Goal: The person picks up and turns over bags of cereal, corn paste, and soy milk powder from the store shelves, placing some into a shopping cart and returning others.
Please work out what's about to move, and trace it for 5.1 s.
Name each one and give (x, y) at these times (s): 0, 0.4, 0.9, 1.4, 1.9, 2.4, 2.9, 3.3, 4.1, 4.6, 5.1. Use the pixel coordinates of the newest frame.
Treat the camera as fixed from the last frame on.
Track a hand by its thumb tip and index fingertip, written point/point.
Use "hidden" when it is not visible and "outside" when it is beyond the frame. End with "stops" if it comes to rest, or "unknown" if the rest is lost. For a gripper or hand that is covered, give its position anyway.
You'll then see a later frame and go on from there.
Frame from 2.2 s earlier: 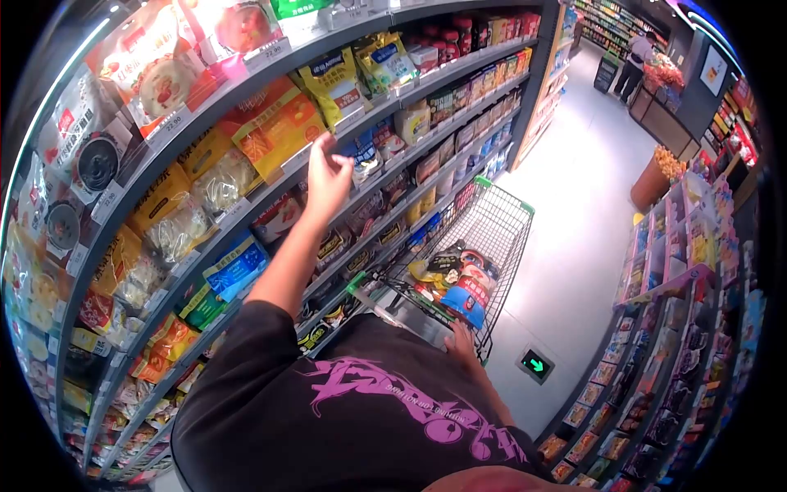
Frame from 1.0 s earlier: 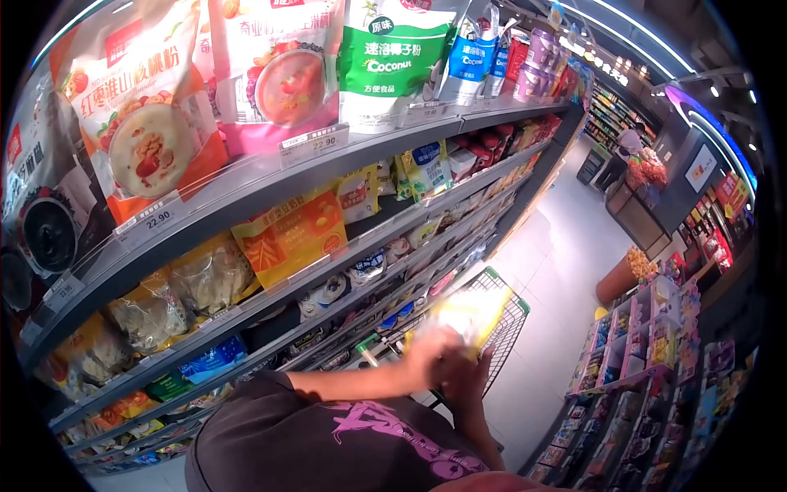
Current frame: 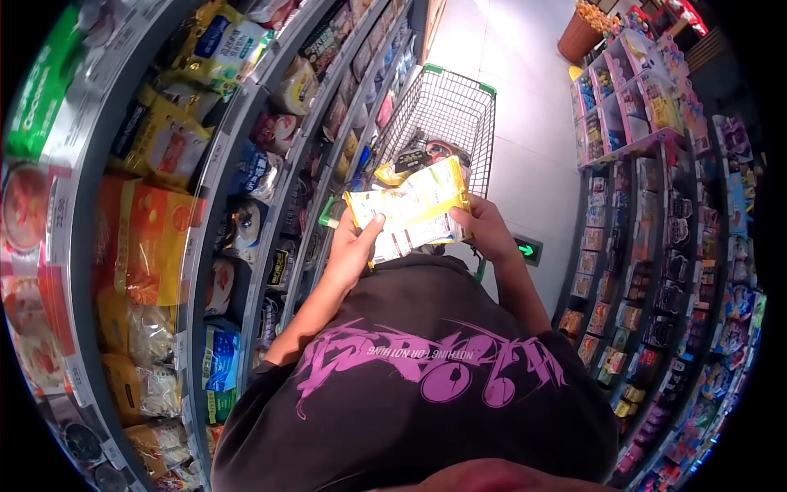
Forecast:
wire shopping cart with green corners: (433, 148) (433, 148) (433, 148) (439, 136) (448, 125) (454, 115) (469, 98) stops
yellow and white milk powder bag: (409, 209) (432, 194) (456, 197) (470, 176) stops
yellow-green Nestle milk powder bag: (225, 47) (225, 47) (225, 47) (225, 47) (225, 47) (227, 44) (435, 73) (460, 124) (450, 137) (486, 126) (505, 96)
left hand: (382, 217)/(377, 202) (396, 214)/(388, 200) (387, 218)/(381, 209) (402, 221)/(381, 197) (339, 109)/(322, 93) (230, 50)/(224, 68) (407, 59)/(400, 54) (434, 83)/(435, 81) (436, 93)/(442, 102) (429, 142)/(418, 130) (446, 129)/(417, 121)
right hand: (453, 212)/(442, 202) (469, 187)/(467, 182) (456, 222)/(455, 221) (477, 224)/(477, 201) (496, 201)/(490, 183) (499, 177)/(501, 163) (440, 80)/(424, 74) (463, 92)/(448, 91) (494, 94)/(489, 97) (522, 94)/(516, 86) (510, 139)/(515, 129)

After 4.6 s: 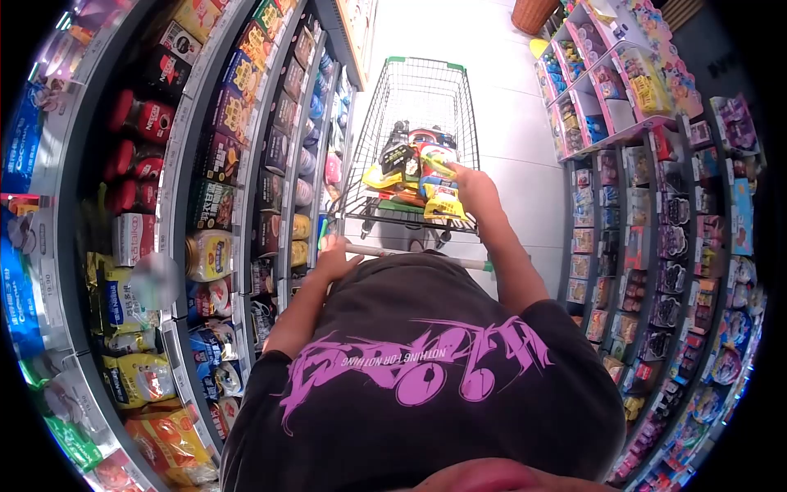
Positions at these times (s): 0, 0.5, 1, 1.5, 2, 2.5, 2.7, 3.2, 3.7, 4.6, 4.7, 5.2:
wire shopping cart with green corners: (414, 154) (417, 145) (420, 124) (422, 104) (428, 74) (432, 67) (428, 66) (423, 80) (421, 99) (418, 144) (411, 152) (404, 175)
yellow-green Nestle milk powder bag: (438, 175) (457, 119) (457, 119) (457, 119) (457, 119) (457, 119) (457, 119) (457, 119) (457, 119) (457, 119) (457, 119) (440, 217)
left hand: (361, 259)/(348, 243) (375, 243)/(345, 232) (384, 216)/(353, 210) (388, 170)/(358, 174) (393, 122)/(368, 132) (396, 100)/(369, 108) (397, 105)/(370, 112) (400, 142)/(370, 146) (406, 184)/(378, 186) (380, 249)/(366, 246) (377, 257)/(362, 253) (366, 285)/(347, 279)
right hand: (457, 178)/(449, 166) (454, 228)/(460, 209) (464, 211)/(470, 186) (467, 165)/(471, 144) (468, 122)/(469, 103) (470, 105)/(471, 88) (470, 109)/(471, 91) (477, 135)/(478, 116) (485, 170)/(484, 147) (473, 228)/(469, 203) (468, 239)/(465, 213) (446, 234)/(454, 215)

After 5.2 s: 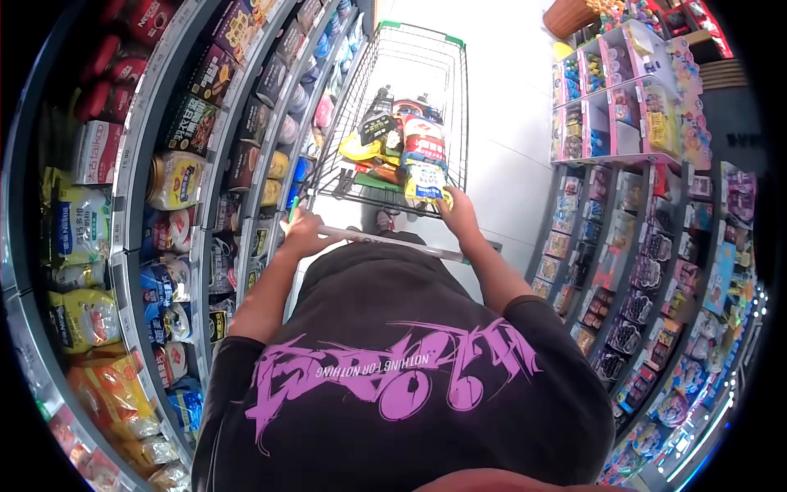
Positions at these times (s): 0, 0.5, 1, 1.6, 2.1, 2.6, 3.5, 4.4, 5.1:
wire shopping cart with green corners: (400, 133) (387, 129) (374, 135) (362, 181) (331, 168) (342, 175) (357, 188) (329, 244) (322, 247)
yellow and white milk powder bag: (460, 125) (460, 125) (460, 125) (460, 125) (460, 125) (460, 125) (391, 216) (100, 325) (100, 325)
yellow-green Nestle milk powder bag: (425, 184) (422, 174) (415, 170) (226, 139) (107, 215) (82, 242) stops
blue and red oatmeal bag: (424, 145) (424, 145) (424, 145) (424, 145) (424, 145) (424, 145) (424, 145) (424, 145) (407, 193)
left hand: (340, 240)/(320, 230) (339, 250)/(320, 238) (335, 249)/(318, 235) (323, 240)/(306, 230) (306, 264)/(301, 250) (306, 268)/(296, 260) (317, 293)/(305, 289) (302, 309)/(298, 290) (313, 327)/(307, 307)
right hand: (436, 203)/(447, 186) (410, 202)/(411, 196) (415, 194)/(422, 190) (125, 239)/(131, 234) (82, 280)/(76, 262) (362, 195)/(362, 187) (396, 231)/(394, 215) (62, 352)/(66, 341) (340, 278)/(343, 269)

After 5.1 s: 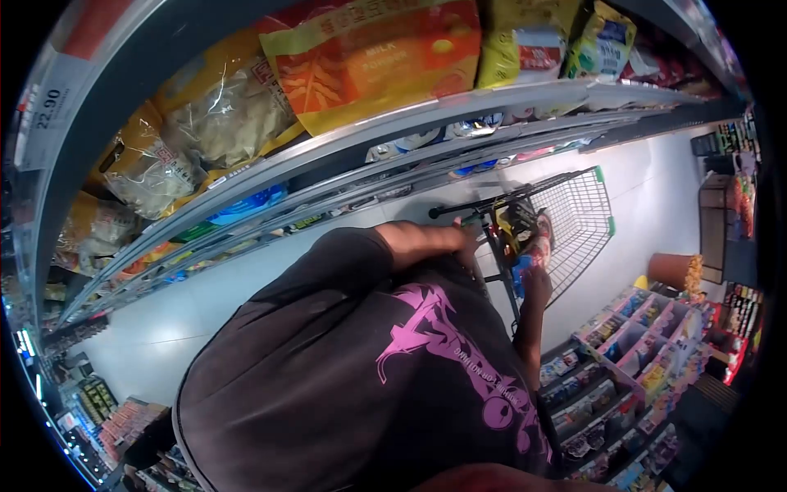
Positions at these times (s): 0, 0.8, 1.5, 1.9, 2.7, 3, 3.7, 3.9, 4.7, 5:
wire shopping cart with green corners: (541, 240) (551, 258) (540, 258) (539, 267) (505, 272) (505, 272) (505, 272) (505, 272) (508, 315) (490, 327)
blue and red oatmeal bag: (532, 258) (515, 273) (516, 272) (531, 275) (418, 227) (357, 167) (336, 172) (335, 167) (324, 168) (324, 168)
left hand: (465, 274)/(465, 255) (447, 300)/(439, 283) (445, 304)/(437, 290) (443, 304)/(434, 287) (375, 253)/(356, 211) (308, 190)/(309, 178) (300, 164)/(295, 150) (288, 155)/(287, 145) (287, 340)/(282, 342) (287, 359)/(284, 360)
right hand: (532, 268)/(532, 265) (505, 298)/(512, 295) (501, 284)/(503, 283) (552, 283)/(545, 285) (462, 250)/(451, 223) (373, 167)/(361, 155) (339, 196)/(350, 175) (429, 262)/(443, 254) (450, 336)/(456, 343) (435, 341)/(439, 346)

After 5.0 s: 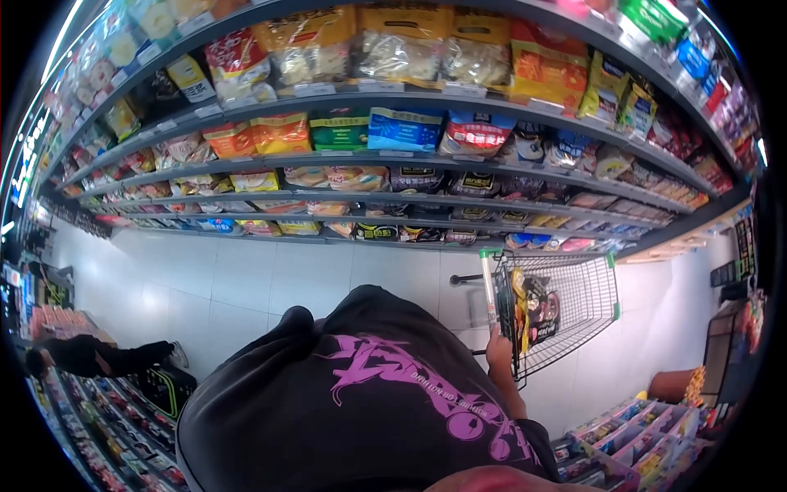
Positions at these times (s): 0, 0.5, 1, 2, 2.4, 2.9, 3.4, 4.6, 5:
wire shopping cart with green corners: (553, 307) (503, 309) (450, 299) (397, 264) (342, 251) (311, 255) (304, 247) (316, 253) (295, 230)
black soy milk powder bag: (535, 292) (535, 292) (535, 292) (535, 292) (535, 292) (535, 292) (535, 292) (319, 245) (156, 196)
left hand: (320, 321)/(314, 324) (287, 337)/(285, 339) (250, 369)/(249, 373) (199, 288)/(200, 291) (197, 263)/(198, 264) (209, 235)/(210, 233) (256, 209)/(255, 205) (250, 216)/(253, 207) (159, 206)/(179, 185)
right hand: (496, 326)/(491, 342) (438, 320)/(444, 341) (381, 311)/(395, 332) (321, 273)/(326, 293) (273, 265)/(278, 281) (243, 268)/(250, 286) (229, 258)/(232, 267) (318, 256)/(322, 255) (153, 188)/(154, 189)

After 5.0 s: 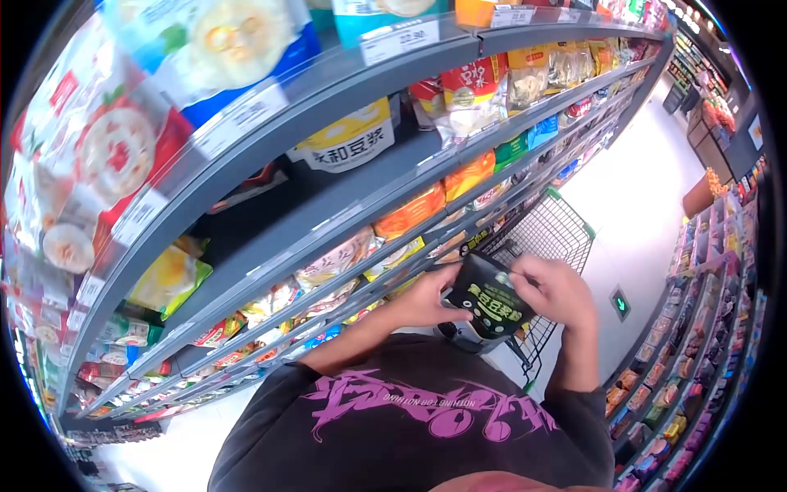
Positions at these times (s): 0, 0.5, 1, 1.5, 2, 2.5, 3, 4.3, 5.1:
black soy milk powder bag: (486, 303) (409, 198) (393, 117) (403, 115) stops
yellow and white soy milk pouch: (491, 266) (491, 266) (488, 271) (484, 275) (486, 273) (486, 275) (421, 302) (320, 160) (319, 158)
left hand: (470, 320)/(477, 271) (358, 227)/(369, 206) (380, 144)/(365, 159) (426, 289)/(428, 264) (400, 303)/(393, 281) (401, 305)/(398, 288) (410, 331)/(392, 267) (294, 176)/(267, 163) (417, 308)/(413, 284)
right hand: (516, 281)/(521, 281) (564, 263)/(570, 251) (515, 289)/(512, 296) (480, 284)/(479, 285) (473, 282)/(480, 289) (497, 274)/(494, 273) (446, 322)/(448, 309) (525, 320)/(527, 319) (517, 297)/(513, 298)

